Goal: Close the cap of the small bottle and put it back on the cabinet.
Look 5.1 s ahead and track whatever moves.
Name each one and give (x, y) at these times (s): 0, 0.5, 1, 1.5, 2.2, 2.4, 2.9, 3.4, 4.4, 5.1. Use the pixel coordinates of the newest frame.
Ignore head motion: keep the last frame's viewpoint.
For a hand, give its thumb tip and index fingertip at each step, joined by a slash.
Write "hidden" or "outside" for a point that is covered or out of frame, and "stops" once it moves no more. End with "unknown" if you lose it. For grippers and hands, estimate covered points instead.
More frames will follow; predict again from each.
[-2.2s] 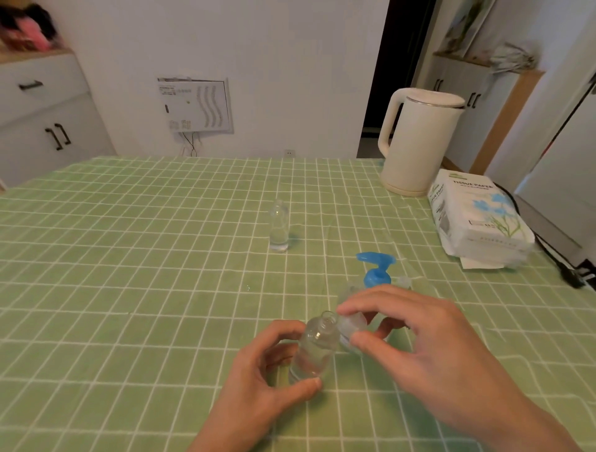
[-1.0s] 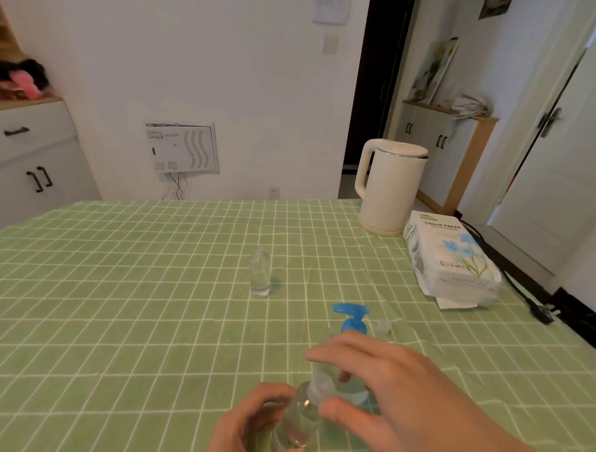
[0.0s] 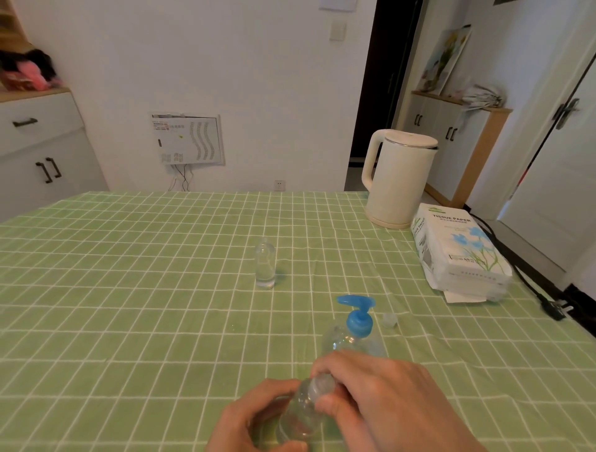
small clear plastic bottle: (302, 413) (213, 318) (203, 308) stops
small clear plastic bottle: (265, 264) (265, 264) (265, 264) (265, 264) (272, 280) (274, 303) (300, 400) (306, 421) (305, 428) (300, 429)
small translucent bottle cap: (323, 385) (206, 292) (194, 282) stops
small translucent bottle cap: (389, 320) (389, 320) (389, 320) (389, 322) (389, 325) (392, 329) (371, 389) (353, 414) (349, 420) (342, 419)
left hand: (319, 441)/(309, 381) (228, 346)/(213, 306) (221, 330)/(196, 285) (295, 311)/(256, 262) (283, 286)/(275, 270) (288, 314)/(281, 291) (319, 426)/(313, 371) (329, 447)/(324, 387) outside/(327, 391) outside/(324, 393)
right hand: (315, 416)/(317, 401) (386, 366)/(375, 341) (398, 335)/(393, 308) (391, 327)/(379, 318) (390, 326)/(379, 315) (388, 332)/(382, 318) (367, 401)/(358, 373) (347, 429)/(339, 397) (347, 437)/(335, 406) (341, 450)/(330, 403)

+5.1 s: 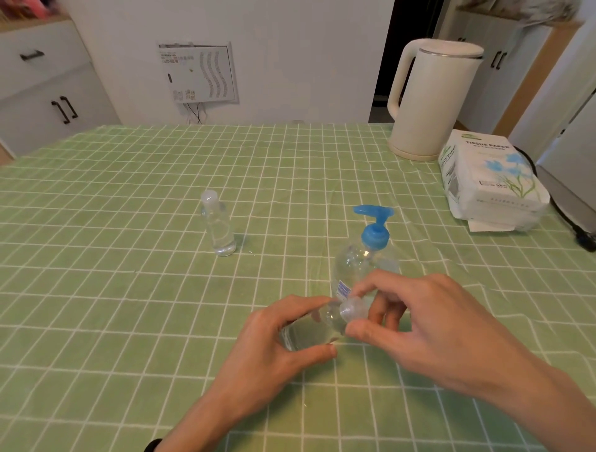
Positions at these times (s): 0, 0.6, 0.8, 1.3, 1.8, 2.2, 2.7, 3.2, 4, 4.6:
small clear plastic bottle: (219, 226) (219, 226) (219, 226) (219, 226) (232, 229) (245, 261) (241, 300) outside outside hidden
small clear plastic bottle: (312, 326) (297, 310) (258, 264) (202, 249) (208, 241) (215, 272) (208, 314) outside outside hidden
small translucent bottle cap: (210, 198) (210, 198) (210, 198) (210, 198) (226, 203) (240, 235) (231, 264) outside outside hidden
small translucent bottle cap: (353, 308) (331, 290) (257, 239) (196, 225) (201, 216) (210, 245) (198, 276) outside outside hidden
clear pump bottle with blue pump: (366, 264) (366, 264) (366, 264) (366, 264) (366, 266) (367, 267) (352, 282) outside outside hidden
left hand: (337, 350)/(336, 299) (319, 329)/(314, 288) (273, 279)/(265, 249) (228, 257)/(198, 228) (242, 249)/(236, 223) (254, 283)/(250, 256) (249, 322)/(241, 291) outside outside unknown
right hand: (350, 335)/(341, 301) (332, 300)/(326, 282) (382, 280)/(374, 251) (362, 298)/(401, 232) (335, 302)/(368, 241) (338, 300)/(369, 249) (324, 306)/(345, 258) outside/(111, 376) outside unknown

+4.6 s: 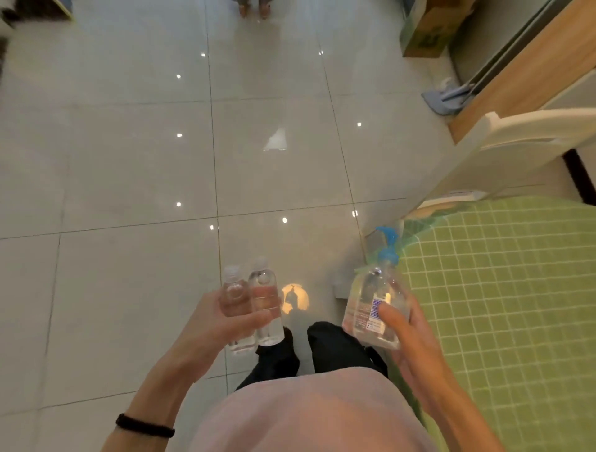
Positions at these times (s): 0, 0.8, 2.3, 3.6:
small clear plastic bottle: (266, 305) (280, 60) outside outside
small clear plastic bottle: (237, 313) (255, 70) outside outside
small translucent bottle cap: (260, 264) (285, 11) outside outside
small translucent bottle cap: (231, 272) (256, 42) outside outside
clear pump bottle with blue pump: (377, 300) (367, 82) outside outside
left hand: (275, 315)/(274, 291) (283, 73)/(282, 78) outside outside
right hand: (377, 313)/(385, 273) (362, 88)/(375, 89) outside outside

